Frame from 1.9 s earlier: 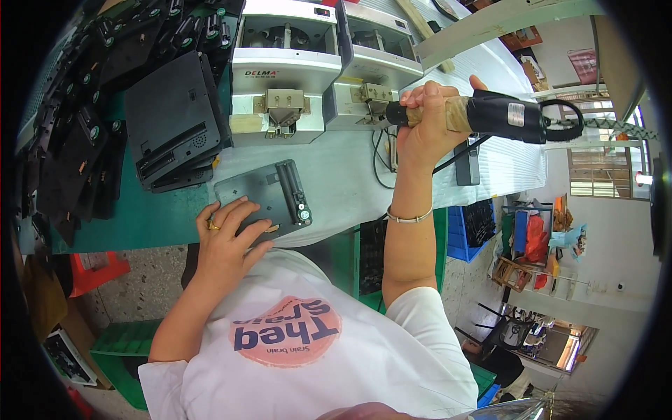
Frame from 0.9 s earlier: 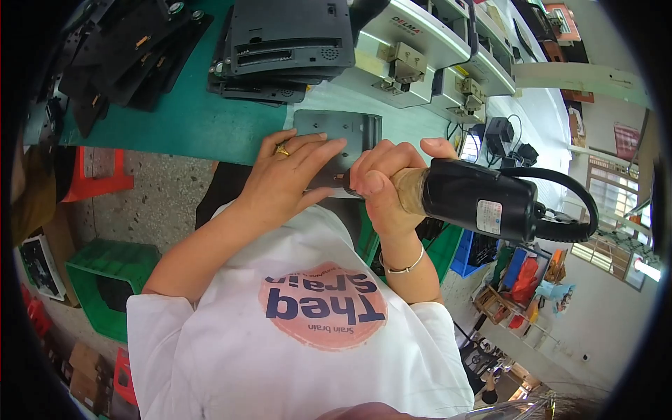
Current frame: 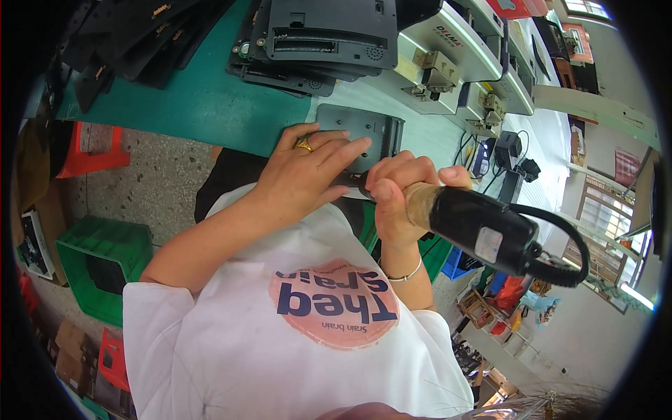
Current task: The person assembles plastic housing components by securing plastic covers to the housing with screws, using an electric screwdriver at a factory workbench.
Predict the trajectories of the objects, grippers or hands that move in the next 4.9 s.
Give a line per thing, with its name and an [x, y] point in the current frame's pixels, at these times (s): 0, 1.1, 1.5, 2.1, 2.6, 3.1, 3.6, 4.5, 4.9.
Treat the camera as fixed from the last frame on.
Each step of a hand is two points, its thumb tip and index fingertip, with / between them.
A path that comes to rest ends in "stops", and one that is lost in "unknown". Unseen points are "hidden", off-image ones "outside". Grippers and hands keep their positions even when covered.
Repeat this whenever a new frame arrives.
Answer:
black electric screwdriver: [449, 215] [441, 212] [492, 220] [508, 207] [497, 203] [493, 204] [489, 200] stops
black plastic housing: [357, 142] [358, 137] [361, 146] outside outside outside [350, 4] stops
left hand: [345, 192]/[367, 143] [343, 196]/[377, 145] [345, 187]/[379, 133] unknown
right hand: [369, 185]/[441, 166] [370, 173]/[430, 166] [473, 193]/[511, 183] [494, 185]/[519, 170] [483, 180]/[508, 169] [477, 179]/[500, 170] [476, 178]/[499, 167] [467, 173]/[492, 168] [469, 172]/[493, 167]

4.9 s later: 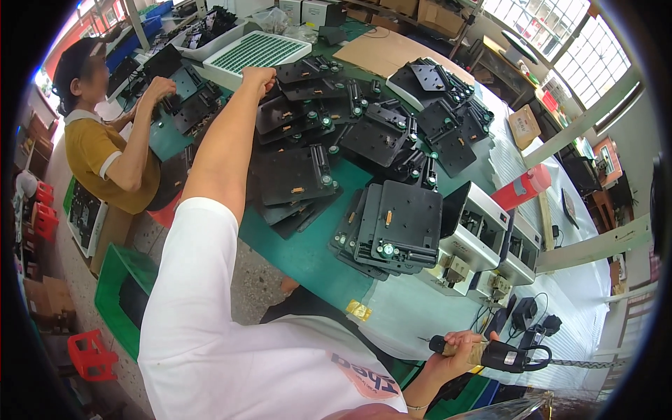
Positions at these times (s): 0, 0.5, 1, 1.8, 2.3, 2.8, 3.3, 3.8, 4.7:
black electric screwdriver: [482, 353] [513, 355] [513, 312] [515, 302] [514, 268] [504, 329] [480, 344] [473, 341] [468, 349]
black plastic housing: [297, 70] [266, 71] [295, 290] [384, 313] [390, 316] [393, 309] stops
left hand: [275, 73]/[272, 76] [232, 73]/[234, 69] [255, 275]/[259, 256] [353, 302]/[360, 281] [369, 332]/[379, 315] [380, 336]/[401, 316] [385, 340]/[403, 337] stops
right hand: [470, 334]/[494, 330] [505, 337]/[532, 328] [492, 284]/[531, 278] [495, 276]/[531, 270] [474, 253]/[507, 235] [478, 310]/[515, 289] [453, 329]/[489, 311] [442, 325]/[482, 309] [432, 326]/[470, 322]

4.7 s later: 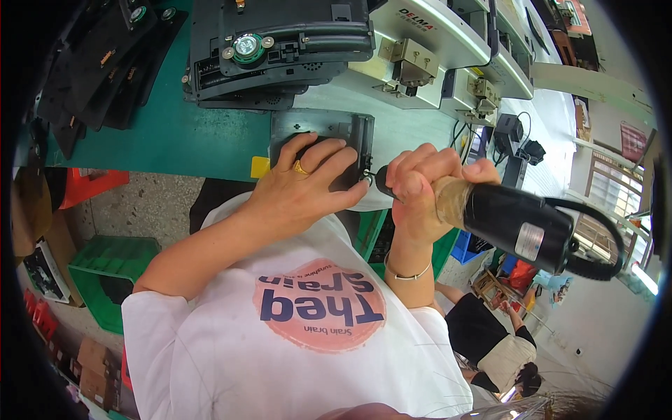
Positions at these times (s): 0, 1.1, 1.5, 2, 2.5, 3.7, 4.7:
black electric screwdriver: [472, 209] [465, 218] [545, 158] [537, 130] [536, 150] [465, 239] [466, 248]
left hand: [332, 195]/[355, 189] [338, 188]/[355, 186] [339, 191]/[357, 187] [339, 191]/[355, 186] [342, 188]/[354, 166] [337, 187]/[360, 178] [341, 186]/[360, 182]
right hand: [399, 169]/[465, 157] [381, 177]/[449, 157] [515, 105]/[565, 108] [492, 69]/[558, 76] [482, 107]/[528, 77] [396, 198]/[471, 179] [421, 198]/[500, 198]

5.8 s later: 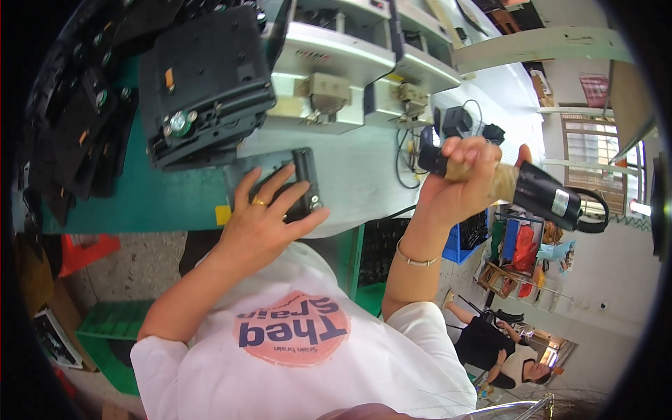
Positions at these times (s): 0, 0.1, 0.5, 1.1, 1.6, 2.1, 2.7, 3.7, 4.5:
black electric screwdriver: [509, 184] [520, 163] [507, 131] [495, 109] [508, 144] [503, 132] [497, 119] [396, 206] [349, 218]
left hand: [295, 222]/[320, 209] [296, 227]/[319, 209] [297, 229]/[314, 201] [290, 236]/[307, 204] [262, 232]/[263, 201] [261, 231]/[262, 200] [259, 235]/[259, 204] [271, 235]/[278, 223] [273, 228]/[271, 218]
right hand: [484, 148]/[523, 142] [495, 125]/[534, 127] [479, 94]/[516, 97] [460, 78]/[501, 72] [477, 108]/[516, 102] [477, 96]/[515, 102] [463, 94]/[493, 77] [320, 203]/[368, 152] [275, 212]/[298, 173]

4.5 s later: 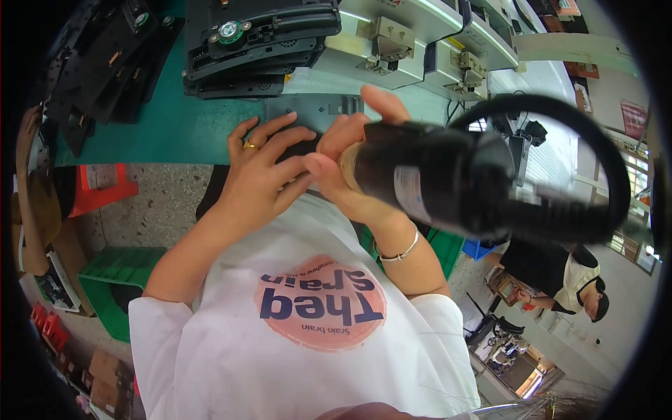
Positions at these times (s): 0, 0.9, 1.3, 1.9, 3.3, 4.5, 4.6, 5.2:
black electric screwdriver: [399, 171] [424, 166] [412, 174] [562, 145] [551, 91] [421, 165] [421, 165] [400, 175]
left hand: [307, 178]/[307, 166] [315, 171]/[315, 166] [317, 173]/[317, 165] [305, 178]/[307, 171] [299, 181]/[302, 161] [307, 181]/[309, 142] unknown
right hand: [317, 155]/[354, 111] [336, 147]/[410, 97] [336, 146]/[390, 123] [544, 102]/[574, 118] [521, 59]/[550, 61] [338, 152]/[401, 104] [337, 153]/[398, 105] [307, 171]/[374, 100]

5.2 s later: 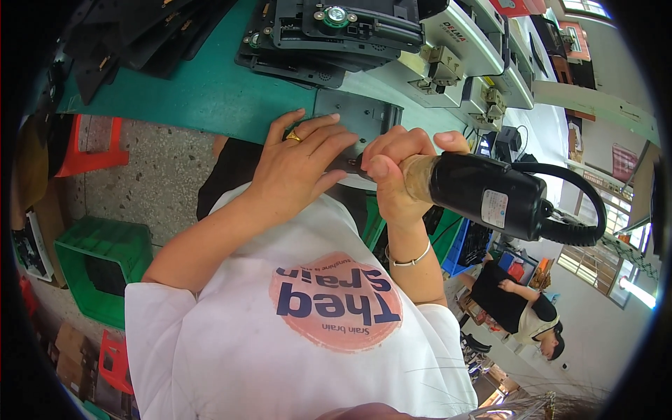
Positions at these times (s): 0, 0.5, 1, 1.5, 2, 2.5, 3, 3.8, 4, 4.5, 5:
black electric screwdriver: [449, 184] [456, 177] [532, 232] [538, 238] [538, 235] [529, 221] [515, 209] [505, 195] [516, 197] [514, 213] [514, 213]
black plastic housing: [356, 128] [355, 122] [352, 145] [368, 151] [378, 160] [392, 153] outside outside outside outside outside
left hand: [338, 175]/[352, 140] [332, 174]/[349, 139] [320, 165]/[347, 111] [331, 188]/[357, 123] [349, 204]/[362, 126] [378, 178]/[357, 127] [409, 48]/outside outside outside outside outside
right hand: [360, 166]/[440, 118] [359, 147]/[405, 131] [475, 180]/[503, 155] [503, 203]/[516, 191] [500, 197]/[516, 183] [486, 179]/[503, 168] [470, 169]/[491, 158] [462, 157]/[481, 147] [467, 178]/[493, 155] [420, 226]/[426, 198] [384, 61]/[399, 25]

